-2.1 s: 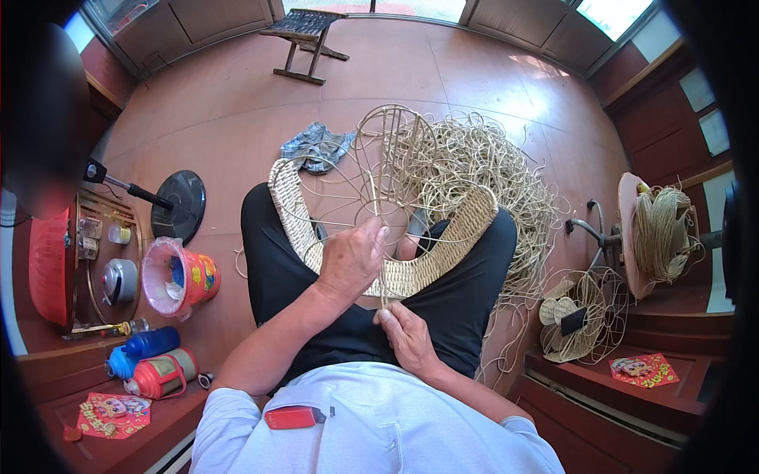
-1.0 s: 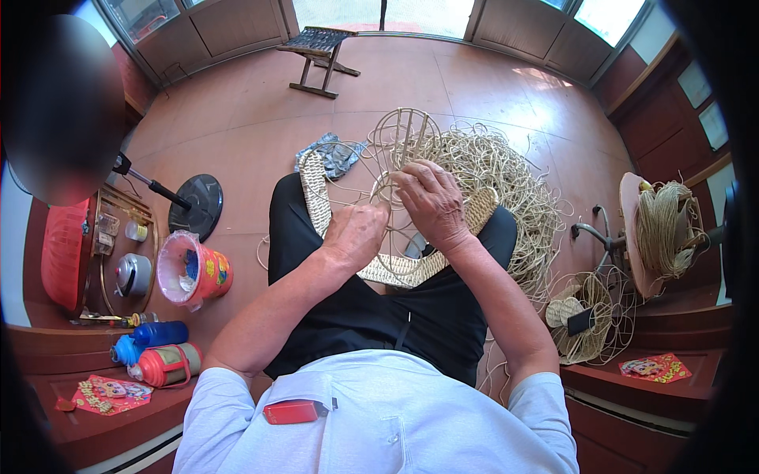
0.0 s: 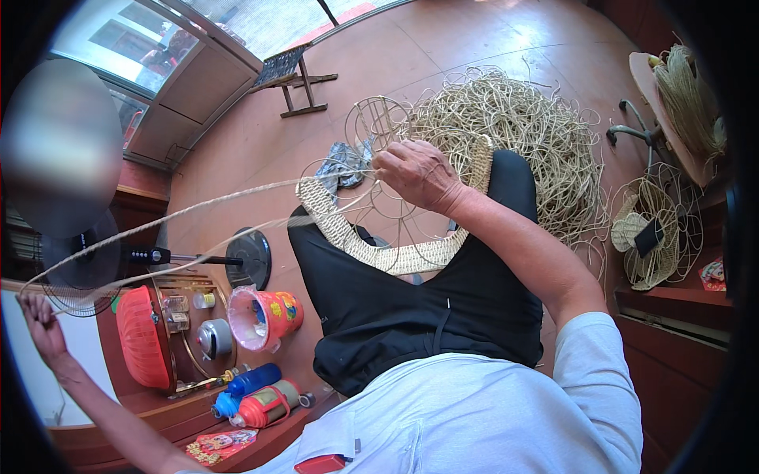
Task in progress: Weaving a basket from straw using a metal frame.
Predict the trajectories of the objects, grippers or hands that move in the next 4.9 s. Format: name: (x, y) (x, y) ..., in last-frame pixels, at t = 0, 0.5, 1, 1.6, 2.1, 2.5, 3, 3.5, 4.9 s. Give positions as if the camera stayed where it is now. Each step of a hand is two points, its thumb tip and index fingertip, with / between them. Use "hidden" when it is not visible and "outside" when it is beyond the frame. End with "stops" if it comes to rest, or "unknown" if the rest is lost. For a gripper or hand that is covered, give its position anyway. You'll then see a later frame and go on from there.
long straw strand: (178, 213) (169, 206) (366, 243) (335, 259) (327, 227) (325, 200) (272, 246) (341, 263) (337, 186)
right hand: (380, 173)/(384, 166) (397, 171)/(394, 170) (392, 180)/(381, 174) (401, 178)/(385, 174) (402, 177)/(386, 175) (388, 187)/(384, 174) (371, 191)/(376, 166) stops

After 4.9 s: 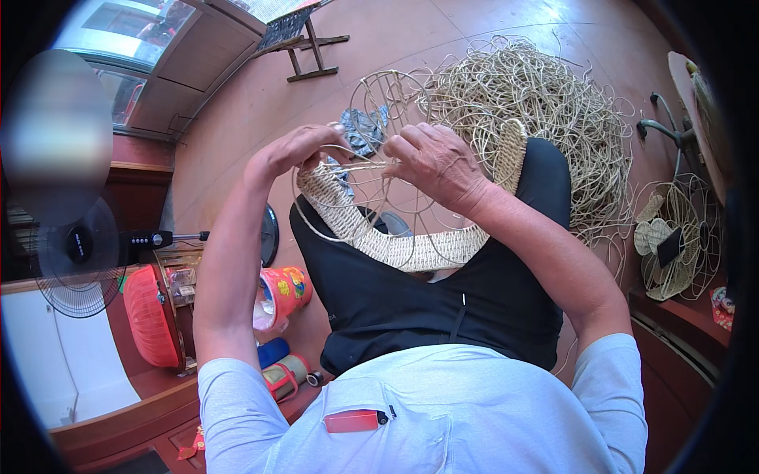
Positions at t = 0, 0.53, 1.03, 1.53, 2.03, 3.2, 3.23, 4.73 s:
partly woven basket on metal frame: (407, 204) (411, 204) (409, 203) (417, 204) (415, 201) (423, 205) (423, 206) (415, 207)
long straw strand: (350, 166) (253, 152) (201, 232) (259, 194) (310, 182) (337, 201) (336, 202) (380, 215)
left hand: (340, 128)/(347, 151) (176, 68)/(191, 63) (23, 315)/(22, 312) (84, 282)/(86, 271) (355, 162)/(358, 151) (407, 177)/(397, 163) (406, 178)/(395, 167) (365, 254)/(376, 258)
right hand: (389, 173)/(395, 152) (384, 175)/(392, 154) (387, 170)/(398, 152) (387, 165)/(395, 155) (398, 164)/(401, 158) (420, 163)/(401, 159) (419, 164)/(400, 160) (398, 175)/(404, 160)

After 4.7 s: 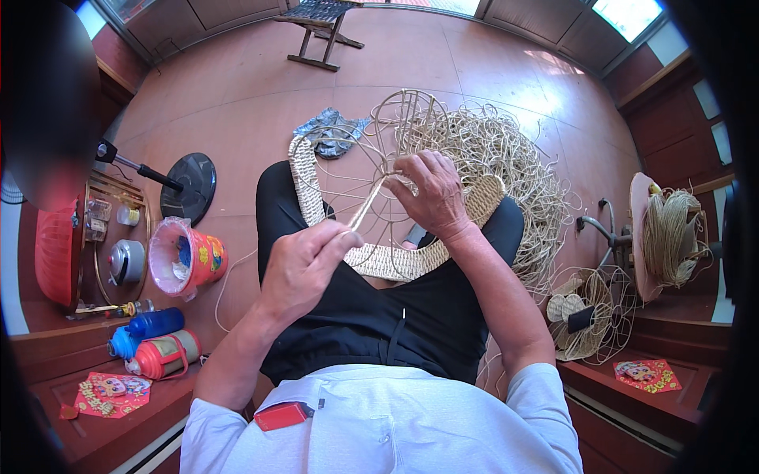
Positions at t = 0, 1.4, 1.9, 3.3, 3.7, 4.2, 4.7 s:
long straw strand: (365, 207) (236, 240) (223, 235) (336, 118) (334, 130) (334, 155) (347, 157)
left hand: (349, 236)/(352, 244) (97, 347)/(108, 349) (91, 348)/(84, 346) (372, 146)/(375, 151) (363, 179)/(353, 180) (383, 185)/(374, 182) (383, 190)/(376, 190)
right hand: (388, 180)/(400, 169) (376, 176)/(393, 153) (383, 172)/(399, 153) (387, 165)/(399, 164) (387, 166)/(399, 164) (390, 166)/(400, 163) (407, 175)/(401, 156)

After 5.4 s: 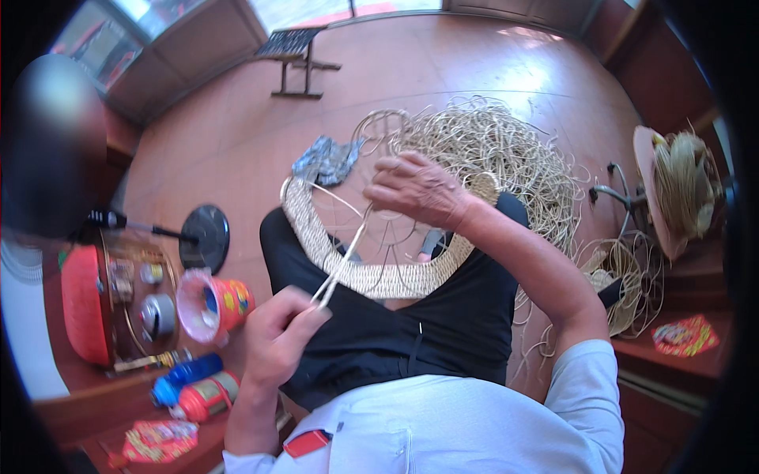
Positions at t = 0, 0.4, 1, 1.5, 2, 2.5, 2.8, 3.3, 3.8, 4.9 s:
partly woven basket on metal frame: (389, 231) (384, 228) (386, 185) (386, 190) (380, 226) (384, 224) (387, 218) (378, 214) (384, 210) (378, 206)
long straw strand: (346, 255) (242, 251) (274, 234) (255, 264) (256, 257) (299, 251) (322, 265) (275, 246) (270, 241) (295, 217)
left hand: (318, 309)/(315, 320) (101, 318)/(110, 319) (83, 330)/(86, 325) (370, 231)/(360, 216) (351, 245)/(341, 234) (366, 234)/(366, 219) (398, 227)/(389, 179) (392, 219)/(397, 200) (153, 270)/(158, 276) (399, 228)/(383, 182)
right hand: (382, 206)/(373, 193) (370, 195)/(371, 186) (379, 150)/(380, 142) (379, 154)/(381, 146) (399, 195)/(405, 189) (412, 208)/(407, 192) (418, 208)/(411, 191) (417, 203)/(419, 188) (408, 196)/(416, 186) (409, 186)/(415, 182)

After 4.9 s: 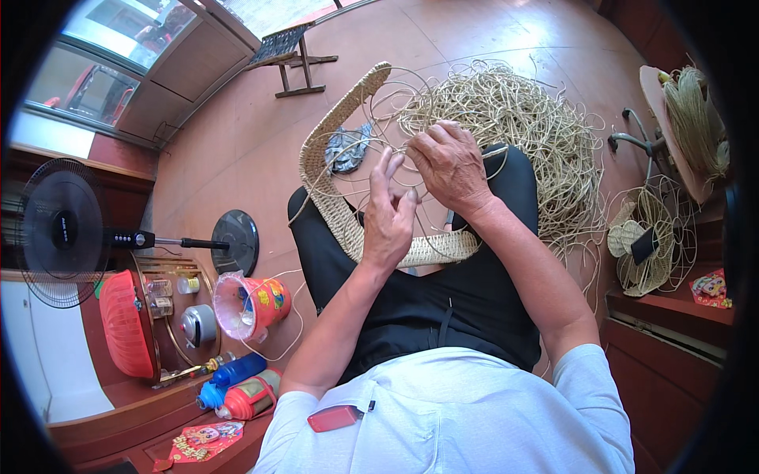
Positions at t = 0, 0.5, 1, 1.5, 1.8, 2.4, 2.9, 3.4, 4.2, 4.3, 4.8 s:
partly woven basket on metal frame: (385, 175) (382, 177) (386, 180) (387, 181) (389, 178) (385, 175) (380, 177) (388, 177) (378, 180) (398, 169) (440, 132)
long straw strand: (306, 199) (310, 184) (284, 223) (276, 211) (325, 148) (331, 167) (343, 152) (290, 225) (346, 218) (362, 206) (489, 229)
left hand: (410, 194)/(386, 151) (395, 181)/(389, 160) (155, 292)/(161, 292) (113, 336)/(112, 340) (319, 263)/(321, 245) (407, 189)/(380, 140) (379, 207)/(380, 193) (158, 332)/(167, 338) (289, 222)/(299, 214) (303, 212)/(317, 206) (342, 215)/(375, 222)
right hand: (412, 151)/(417, 146) (413, 159)/(415, 150) (400, 155)/(411, 144) (395, 148)/(406, 142) (400, 145)/(405, 139) (422, 163)/(413, 149) (405, 165)/(408, 152) (396, 157)/(408, 152) (429, 168)/(439, 165) (455, 147)/(464, 147) (514, 102)/(513, 107)

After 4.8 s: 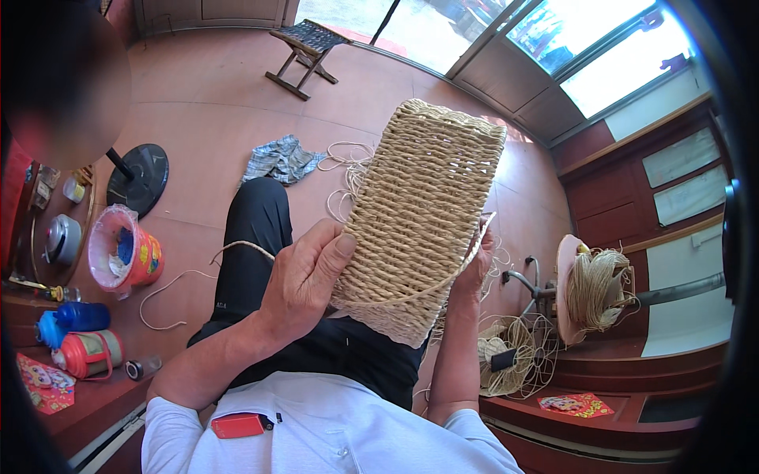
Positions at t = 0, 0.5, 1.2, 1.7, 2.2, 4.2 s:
partly woven basket on metal frame: (421, 213) (422, 221) (432, 224) (389, 215) (352, 195) (357, 225)
long straw strand: (397, 300) (398, 307) (436, 301) (331, 319) (333, 192) (393, 174)
left hand: (347, 236)/(348, 253) (361, 252)/(363, 245) (398, 321)/(380, 235) (328, 255)/(321, 201) (287, 225)/(275, 215) (412, 140)/(404, 135)
right hand: (471, 220)/(467, 223) (473, 220)/(469, 219) (483, 218)/(475, 209) (457, 210)/(452, 212) (387, 196)/(396, 199) (378, 223)/(387, 218)

